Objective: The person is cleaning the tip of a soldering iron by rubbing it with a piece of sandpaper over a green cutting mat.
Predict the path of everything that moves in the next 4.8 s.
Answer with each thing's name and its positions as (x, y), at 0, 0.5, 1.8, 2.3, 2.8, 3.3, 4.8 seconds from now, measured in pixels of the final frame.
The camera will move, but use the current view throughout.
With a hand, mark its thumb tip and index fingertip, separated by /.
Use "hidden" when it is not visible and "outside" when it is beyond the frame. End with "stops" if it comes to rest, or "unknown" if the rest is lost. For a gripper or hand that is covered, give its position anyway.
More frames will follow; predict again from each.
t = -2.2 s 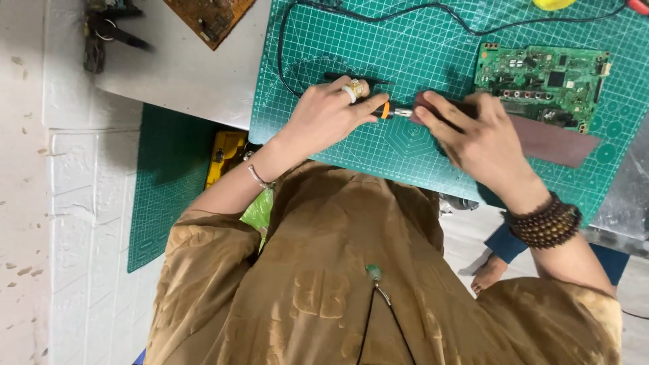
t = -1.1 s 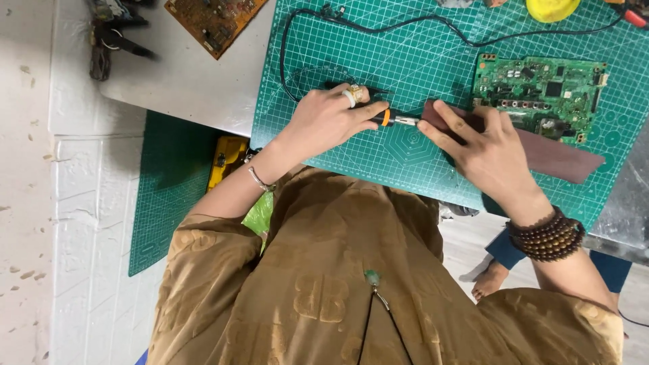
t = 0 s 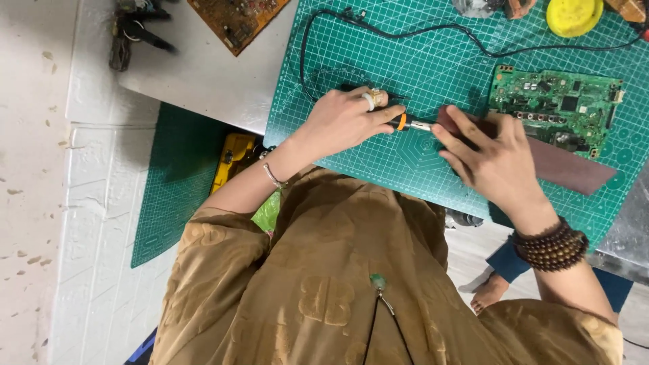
soldering iron with black and orange handle: (404, 122) (403, 122) (406, 126) (404, 134) (404, 136) (403, 135) (401, 126)
strip of reddish-brown sandpaper: (525, 152) (520, 150) (517, 165) (519, 176) (486, 170) (487, 180) (485, 182)
left hand: (388, 130)/(399, 105) (389, 128)/(399, 104) (398, 130)/(404, 112) (383, 128)/(401, 130) (397, 138)/(402, 123) (401, 140)/(404, 129) (398, 133)/(398, 126)
right hand: (441, 151)/(433, 126) (432, 152)/(427, 124) (468, 145)/(456, 130) (476, 154)/(470, 135) (434, 143)/(429, 125) (453, 145)/(442, 128) (452, 153)/(444, 134)

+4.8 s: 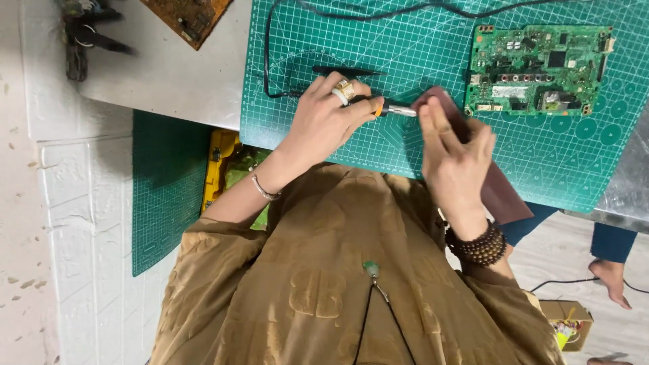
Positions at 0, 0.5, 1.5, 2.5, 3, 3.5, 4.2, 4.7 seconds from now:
strip of reddish-brown sandpaper: (473, 156) (466, 155) (483, 142) (521, 152) (505, 149) (507, 141) (491, 137) (480, 135)
left hand: (377, 114)/(377, 106) (378, 111)/(379, 101) (375, 111)/(377, 102) (375, 115)/(381, 95) (376, 119)/(377, 97) (376, 116)/(378, 90) stops
right hand: (437, 129)/(426, 110) (419, 125)/(416, 100) (420, 129)/(415, 109) (475, 131)/(468, 112) (454, 133)/(439, 118) (449, 125)/(433, 115) (450, 121)/(418, 111) (434, 118)/(406, 105)

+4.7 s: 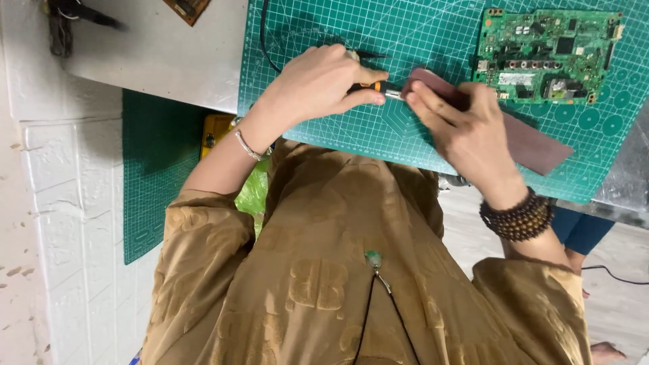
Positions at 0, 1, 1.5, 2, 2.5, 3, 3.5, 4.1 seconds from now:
soldering iron with black and orange handle: (378, 87) (378, 87) (377, 86) (378, 87) (379, 87) (384, 98) (390, 93) (388, 89)
strip of reddish-brown sandpaper: (487, 122) (474, 128) (473, 125) (474, 122) (477, 127) (477, 147) (446, 134) (484, 126)
left hand: (381, 101)/(384, 73) (382, 100)/(384, 73) (383, 99)/(384, 74) (382, 99)/(381, 81) (383, 102)/(381, 85) (372, 111)/(380, 86) (384, 102)/(386, 74) (384, 100)/(383, 68)
right hand: (440, 105)/(412, 90) (434, 112)/(413, 99) (421, 107)/(404, 90) (424, 106)/(401, 85) (429, 112)/(410, 94) (438, 123)/(446, 96) (410, 103)/(409, 78) (466, 89)/(465, 61)

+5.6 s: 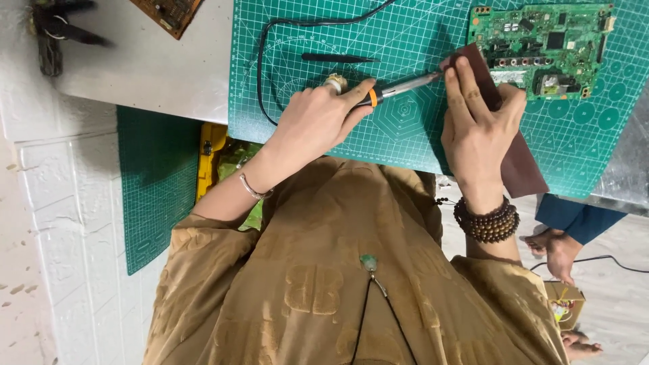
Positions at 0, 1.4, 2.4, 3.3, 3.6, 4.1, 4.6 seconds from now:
strip of reddish-brown sandpaper: (495, 122) (498, 130) (470, 128) (469, 134) (473, 123) (524, 115) (519, 128)
left hand: (369, 109)/(372, 79) (362, 104)/(370, 78) (364, 107)/(371, 87) (361, 111)/(367, 94) (362, 113)/(367, 94) (363, 110)/(372, 93) (365, 111)/(373, 94)
right hand: (462, 91)/(451, 67) (457, 106)/(449, 85) (434, 99)/(417, 78) (440, 118)/(477, 87) (452, 121)/(481, 89) (561, 108)/(521, 70) (555, 121)/(490, 100)

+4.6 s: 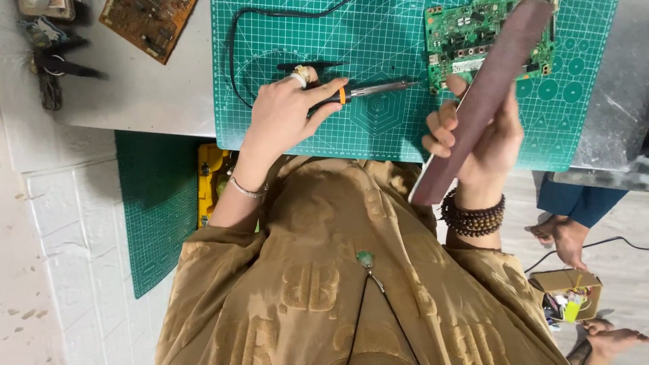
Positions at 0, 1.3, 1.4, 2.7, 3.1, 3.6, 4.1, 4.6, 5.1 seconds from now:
soldering iron with black and orange handle: (343, 95) (354, 102) (358, 102) (356, 102) (354, 103) (354, 108) stops
strip of reddish-brown sandpaper: (482, 101) (448, 86) (457, 88) (427, 76) (416, 80) (426, 78) (424, 74) (423, 70) (420, 69)
left hand: (340, 105)/(346, 88) (345, 116)/(348, 94) (351, 117)/(354, 92) (358, 118)/(359, 95) (357, 119)/(357, 107) (353, 120)/(362, 110) (350, 118)/(361, 116) (346, 118)/(365, 120) (346, 119)/(368, 114)
right hand: (514, 90)/(451, 79) (439, 83)/(453, 78) (449, 88)/(468, 82) (446, 66)/(432, 43) (435, 65)/(416, 43) (444, 63)/(425, 44) (443, 56)/(422, 34) (435, 51)/(425, 35) (435, 41)/(429, 53)

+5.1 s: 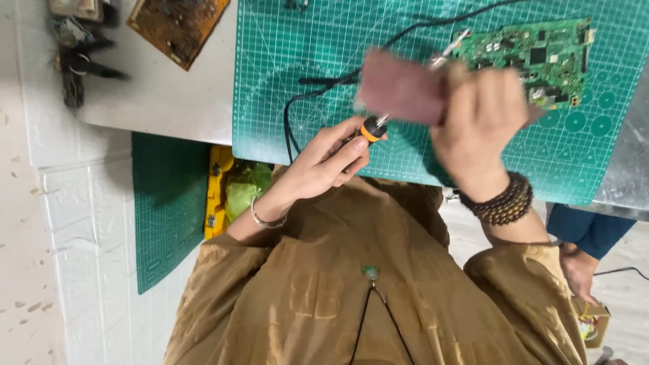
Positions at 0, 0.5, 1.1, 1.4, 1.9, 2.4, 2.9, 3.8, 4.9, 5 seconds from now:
soldering iron with black and orange handle: (370, 133) (369, 132) (368, 135) (370, 132) (366, 122) (364, 118) (364, 116) (371, 112) stops
strip of reddish-brown sandpaper: (446, 96) (450, 98) (453, 94) (455, 87) (451, 91) (438, 99) (436, 99) (431, 87) (430, 84) (448, 69)
left hand: (366, 142)/(388, 138) (365, 142)/(386, 132) (358, 137)/(390, 139) (362, 131)/(388, 148) (365, 133)/(377, 118) (364, 131)/(370, 123) (363, 129)/(368, 122) (364, 136)/(366, 101) stops
right hand: (464, 70)/(457, 81) (461, 67)/(455, 79) (457, 77)/(458, 59) (457, 74)/(464, 55) (467, 73)/(452, 58) (441, 85)/(437, 77) (438, 79)/(431, 75) (451, 80)/(432, 61) (451, 85)/(431, 61) (484, 70)/(456, 40)

